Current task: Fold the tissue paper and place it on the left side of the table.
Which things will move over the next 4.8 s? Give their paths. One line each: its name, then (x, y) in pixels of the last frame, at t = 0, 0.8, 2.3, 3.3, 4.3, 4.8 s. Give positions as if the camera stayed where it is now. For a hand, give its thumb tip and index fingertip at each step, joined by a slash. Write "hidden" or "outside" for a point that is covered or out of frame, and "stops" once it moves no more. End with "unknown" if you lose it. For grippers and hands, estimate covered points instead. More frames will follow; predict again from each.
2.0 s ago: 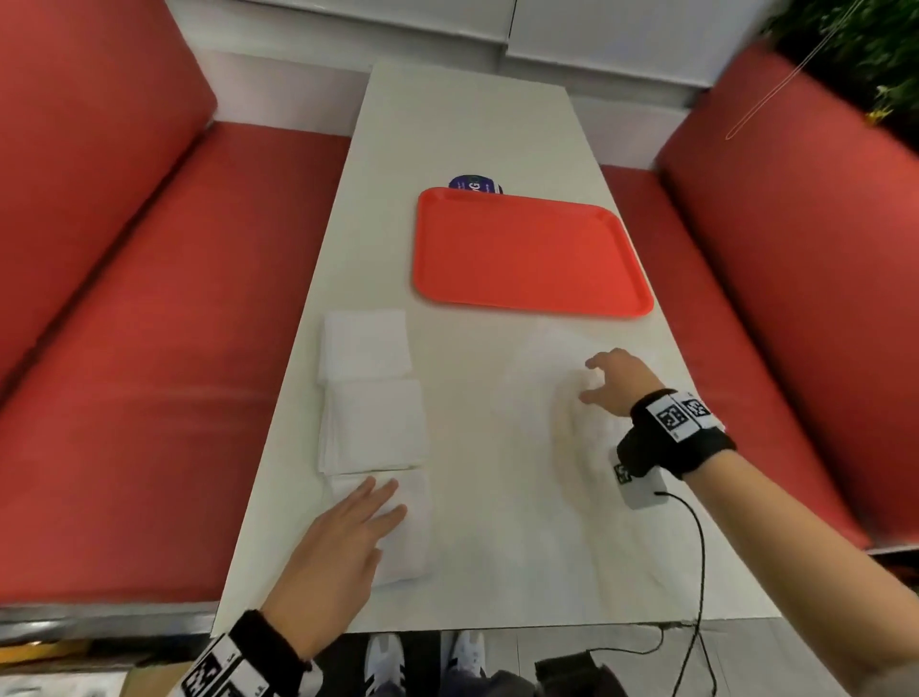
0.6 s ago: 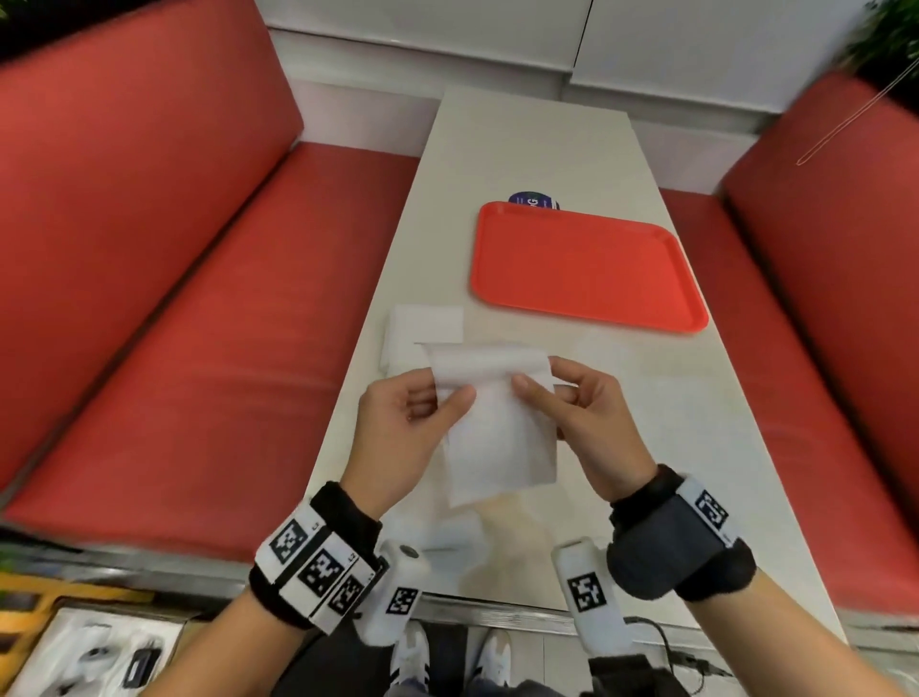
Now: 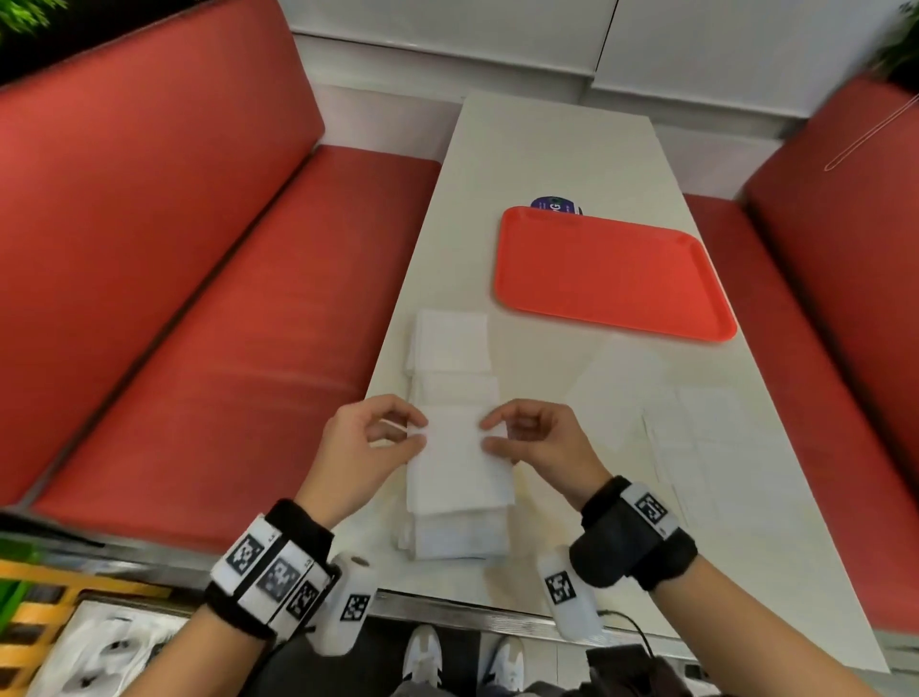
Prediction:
white tissue sheet: (457, 458) (455, 413) hidden hidden hidden hidden
white tissue sheet: (615, 379) (615, 379) (541, 403) (475, 503) (468, 500) hidden
left hand: (424, 437)/(425, 431) (439, 414)/(396, 369) (509, 395)/(509, 397) (452, 480)/(450, 469) (479, 509)/(496, 465) (507, 478)/(524, 477)
right hand: (484, 444)/(486, 434) (471, 402)/(475, 390) (555, 371)/(547, 367) (511, 477)/(510, 469) (713, 444)/(771, 437) (708, 450)/(764, 444)

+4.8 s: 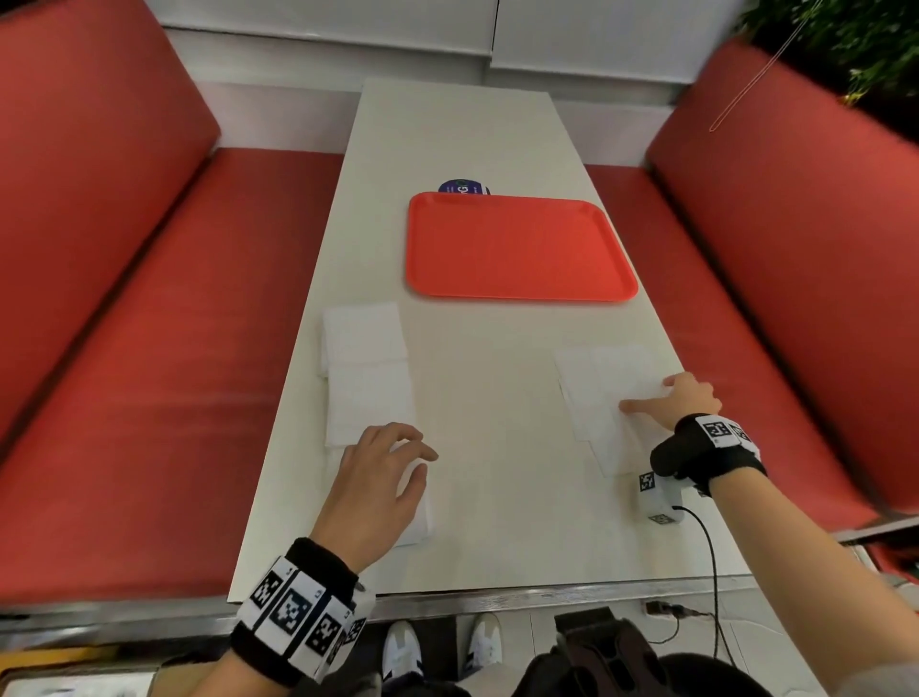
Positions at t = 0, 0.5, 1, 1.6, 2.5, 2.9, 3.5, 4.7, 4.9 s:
white tissue sheet: (610, 407) (618, 401) (552, 342) (418, 403) (369, 339) (356, 322) (361, 320) hidden hidden
white tissue sheet: hidden hidden hidden (608, 373) (608, 373) (608, 373) (608, 373) (518, 387) (477, 406)
left hand: (422, 463)/(440, 458) (408, 467)/(427, 462) (472, 373)/(478, 359) (395, 388)/(409, 371) (342, 378)/(345, 344) (331, 347)/(334, 331) (362, 367)/(374, 358) (469, 359)/(479, 388) (443, 402)/(451, 386)
right hand: (620, 403)/(668, 390) (634, 388)/(666, 383) (546, 320)/(545, 292) (445, 372)/(435, 366) (413, 336)/(404, 317) (409, 319)/(383, 305) (593, 378)/(601, 356) (539, 368)/(527, 350) (508, 391)/(496, 374)

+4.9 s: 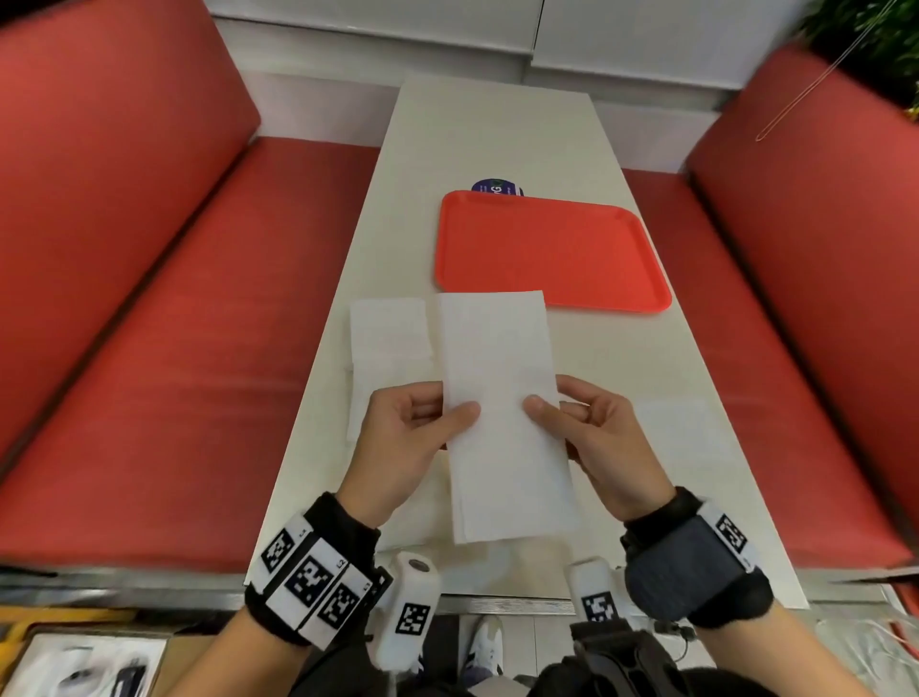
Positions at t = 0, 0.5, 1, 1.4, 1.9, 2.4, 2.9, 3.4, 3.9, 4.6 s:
white tissue sheet: (504, 414) (414, 490) (387, 392) (394, 398) hidden hidden hidden hidden hidden hidden
white tissue sheet: (682, 431) (682, 431) (682, 431) (682, 431) (645, 434) (587, 409) (495, 436) (455, 455) (415, 482) (397, 492)
left hand: (469, 407)/(478, 391) (369, 454)/(391, 450) (357, 404)/(362, 366) (357, 406)/(364, 374) (416, 428)/(431, 405) (494, 383)/(494, 357) (461, 378)/(460, 379) (393, 404)/(420, 413) (386, 477)/(388, 449) (401, 530)/(417, 466)
right hand: (535, 401)/(524, 382) (460, 465)/(448, 462) (426, 377)/(417, 368) (586, 406)/(585, 392) (664, 439)/(708, 439) (577, 366)/(569, 340) (526, 394)/(510, 385) (511, 393)/(495, 399) (454, 463)/(452, 448) (427, 468)/(421, 450)

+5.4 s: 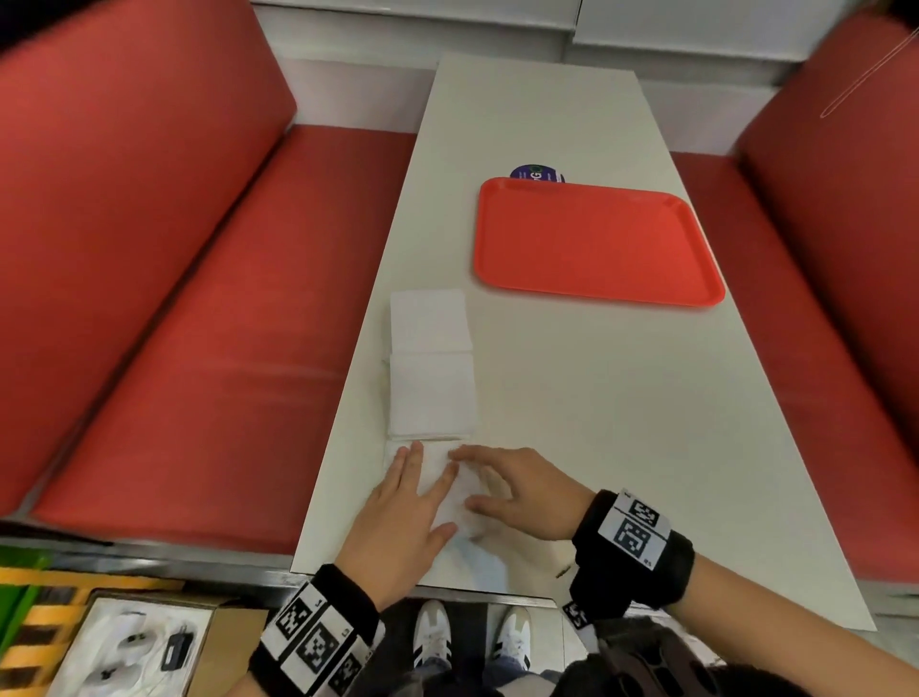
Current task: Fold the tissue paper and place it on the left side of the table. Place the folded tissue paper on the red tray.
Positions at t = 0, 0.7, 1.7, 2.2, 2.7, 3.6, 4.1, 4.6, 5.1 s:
stack of folded white tissues: (429, 320) (429, 320) (419, 248) (506, 225) (518, 249) stops
stack of folded white tissues: (432, 394) (432, 394) (432, 394) (432, 394) (432, 394) (432, 394) (372, 372) (398, 302) (502, 281)
left hand: (462, 513)/(455, 452) (398, 321)/(364, 330) (412, 239)/(417, 242) (478, 226)/(471, 228) (456, 261)/(450, 250) (385, 348)/(354, 333) (362, 373)/(360, 385) (375, 305)/(363, 300) (464, 272)/(470, 287)
right hand: (464, 494)/(450, 445) (465, 315)/(476, 322) (430, 223)/(426, 255) (521, 219)/(518, 233) (535, 236)/(545, 250) (500, 356)/(500, 356) (408, 376)/(405, 389) (436, 298)/(427, 322) (527, 259)/(518, 261)

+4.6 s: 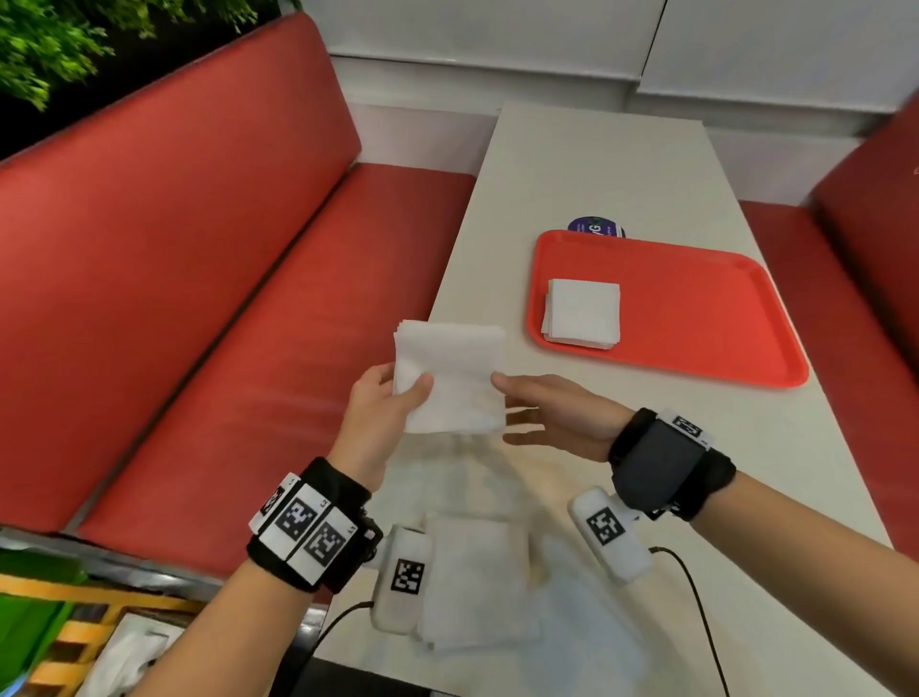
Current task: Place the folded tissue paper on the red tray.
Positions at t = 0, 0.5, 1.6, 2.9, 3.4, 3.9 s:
stack of folded white tissues: (451, 377) (560, 359) (651, 324) stops
stack of folded white tissues: (477, 581) (477, 581) (477, 581) (378, 500) (507, 444) (753, 330)
left hand: (427, 375)/(414, 365) (522, 347)/(527, 360) (452, 416)/(456, 407) (351, 497)/(338, 484) (485, 427)/(480, 419) (517, 443)/(510, 424)
right hand: (493, 379)/(478, 395) (592, 337)/(580, 335) (671, 320)/(698, 329) (388, 509)/(411, 497) (540, 429)/(538, 421) (790, 317)/(784, 329)

